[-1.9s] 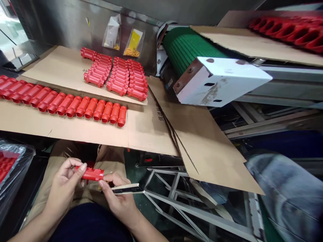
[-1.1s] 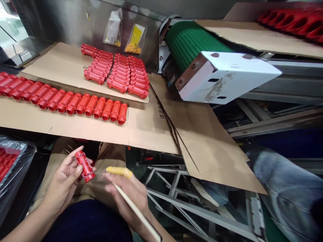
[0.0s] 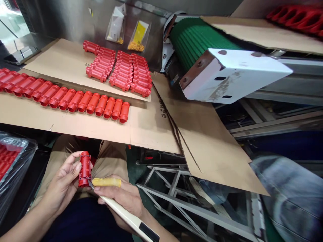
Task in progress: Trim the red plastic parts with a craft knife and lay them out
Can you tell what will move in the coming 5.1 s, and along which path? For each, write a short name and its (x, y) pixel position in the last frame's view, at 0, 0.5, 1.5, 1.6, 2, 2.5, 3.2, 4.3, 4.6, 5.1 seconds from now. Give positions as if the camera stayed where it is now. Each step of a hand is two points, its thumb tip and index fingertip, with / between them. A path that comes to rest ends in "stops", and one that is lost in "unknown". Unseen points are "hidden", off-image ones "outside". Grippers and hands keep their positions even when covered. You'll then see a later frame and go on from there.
red plastic tube part: (85, 169) (86, 170) (83, 165) (83, 165) (83, 165) (83, 170) (88, 175) (83, 168) (86, 170) (90, 177)
cream-handled craft knife: (126, 215) (114, 217) (109, 216) (111, 214) (126, 206) (116, 208) (130, 199) (124, 215) stops
left hand: (84, 162)/(86, 153) (85, 163)/(86, 154) (83, 161)/(80, 152) (84, 161)/(80, 152) (81, 163)/(77, 153) (88, 174)/(83, 171) (86, 175)/(81, 165) (81, 162)/(87, 151) (85, 162)/(91, 152) (92, 166)/(101, 163)
right hand: (99, 198)/(92, 192) (97, 196)/(88, 192) (95, 194)/(87, 187) (99, 190)/(90, 184) (101, 187)/(98, 179) (94, 184)/(89, 177) (106, 177)/(102, 172) (95, 199)/(88, 189) (92, 200)/(86, 189) (87, 204)/(83, 192)

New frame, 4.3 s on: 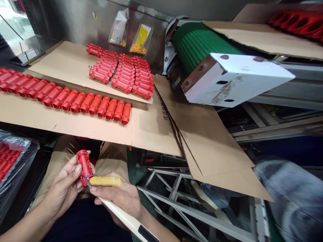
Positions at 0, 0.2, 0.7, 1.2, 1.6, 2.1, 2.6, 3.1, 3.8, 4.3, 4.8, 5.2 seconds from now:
red plastic tube part: (85, 168) (87, 171) (91, 178) (91, 178) (91, 178) (92, 178) (91, 179) (91, 178) (89, 169) (82, 171) stops
cream-handled craft knife: (125, 216) (123, 216) (123, 217) (123, 217) (124, 216) (122, 218) (119, 221) (117, 218) (135, 202) (126, 210) (127, 211) (129, 212)
left hand: (83, 162)/(88, 151) (86, 162)/(93, 153) (93, 167)/(102, 164) (94, 167)/(102, 165) (94, 167)/(101, 164) (94, 165)/(103, 164) (94, 167)/(102, 164) (93, 165)/(101, 164) (89, 167)/(89, 150) (86, 173)/(80, 153) stops
right hand: (96, 200)/(89, 189) (94, 200)/(87, 189) (88, 205)/(85, 192) (91, 202)/(88, 192) (94, 201)/(88, 196) unknown

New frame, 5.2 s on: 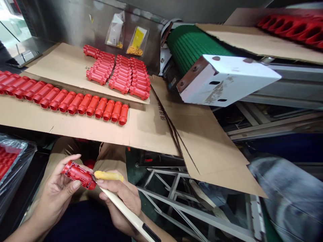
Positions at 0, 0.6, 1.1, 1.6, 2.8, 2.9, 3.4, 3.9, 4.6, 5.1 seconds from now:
red plastic tube part: (80, 175) (79, 175) (82, 172) (82, 173) (83, 167) (84, 168) (84, 168) (84, 170) stops
cream-handled craft knife: (127, 212) (130, 213) (132, 199) (120, 170) (124, 212) (122, 216) (134, 209) (127, 213) (127, 211) (140, 200)
left hand: (82, 176)/(78, 156) (82, 175)/(78, 155) (82, 170)/(78, 154) (86, 179)/(79, 165) (82, 165)/(82, 151) (82, 165)/(83, 152) (82, 164)/(83, 150) (80, 166)/(82, 151) (83, 166)/(85, 152) (83, 166)/(85, 152)
right hand: (100, 194)/(98, 185) (103, 195)/(101, 187) (102, 188)/(100, 183) (105, 169)/(102, 169) (94, 195)/(88, 190) (93, 195)/(86, 194) (108, 194)/(103, 187) (98, 199)/(93, 193) (96, 199)/(92, 195) (114, 183)/(110, 178)

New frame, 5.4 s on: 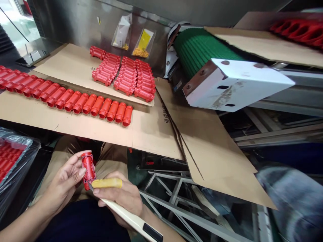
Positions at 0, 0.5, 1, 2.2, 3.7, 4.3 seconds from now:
red plastic tube part: (89, 171) (91, 175) (89, 171) (91, 175) (89, 178) (91, 180)
cream-handled craft knife: (129, 216) (130, 218) (132, 209) (124, 199) (133, 186) (138, 194)
left hand: (87, 165)/(89, 152) (90, 169)/(94, 156) (88, 165)/(92, 151) (91, 174)/(86, 162) stops
right hand: (99, 202)/(93, 194) (97, 199)/(90, 197) (100, 199)/(96, 191) (100, 181)/(96, 172) (107, 177)/(102, 176) (110, 171)/(103, 168)

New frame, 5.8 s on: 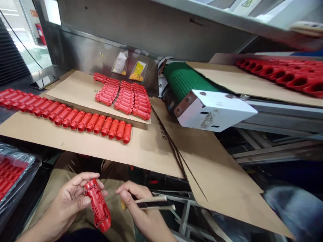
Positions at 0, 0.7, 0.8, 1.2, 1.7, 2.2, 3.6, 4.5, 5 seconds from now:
red plastic tube part: (98, 205) (135, 134) stops
red plastic tube part: (103, 99) (103, 99) (103, 99) (103, 101) (98, 181) (97, 182) (88, 192) (88, 195) (88, 196)
cream-handled craft knife: (150, 203) (139, 130) (140, 131) (174, 157) (133, 181) (130, 193) outside stops
right hand: (119, 190)/(113, 199) (135, 136)/(138, 143) (136, 136)/(138, 145) (149, 151)/(151, 165) (110, 178)/(112, 184) (110, 187)/(107, 195) (93, 231)/(86, 215) (95, 232)/(86, 218) (92, 233)/(85, 221)

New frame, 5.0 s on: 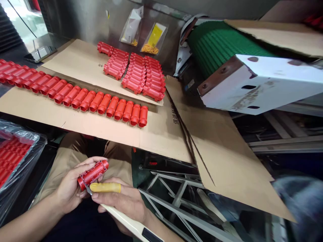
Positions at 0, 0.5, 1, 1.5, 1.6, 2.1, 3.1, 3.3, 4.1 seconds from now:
red plastic tube part: (93, 174) (94, 175) (92, 166) (89, 166) (89, 166) (87, 167) (90, 167) (88, 166) hidden
cream-handled craft knife: (126, 220) (123, 221) (135, 208) (125, 211) (125, 211) (128, 212) (133, 178) (142, 206) (132, 211)
left hand: (98, 163)/(104, 160) (98, 163)/(105, 162) (90, 159)/(87, 151) (90, 166)/(81, 158) (90, 166)/(81, 158) (88, 168)/(78, 159) (90, 170)/(84, 160) (86, 165)/(81, 157) unknown
right hand: (97, 207)/(90, 198) (97, 204)/(90, 200) (111, 192)/(107, 183) (110, 194)/(105, 184) (111, 195)/(105, 185) (112, 198)/(108, 186) (121, 182)/(114, 180) (112, 200)/(107, 191) (108, 191)/(105, 187)

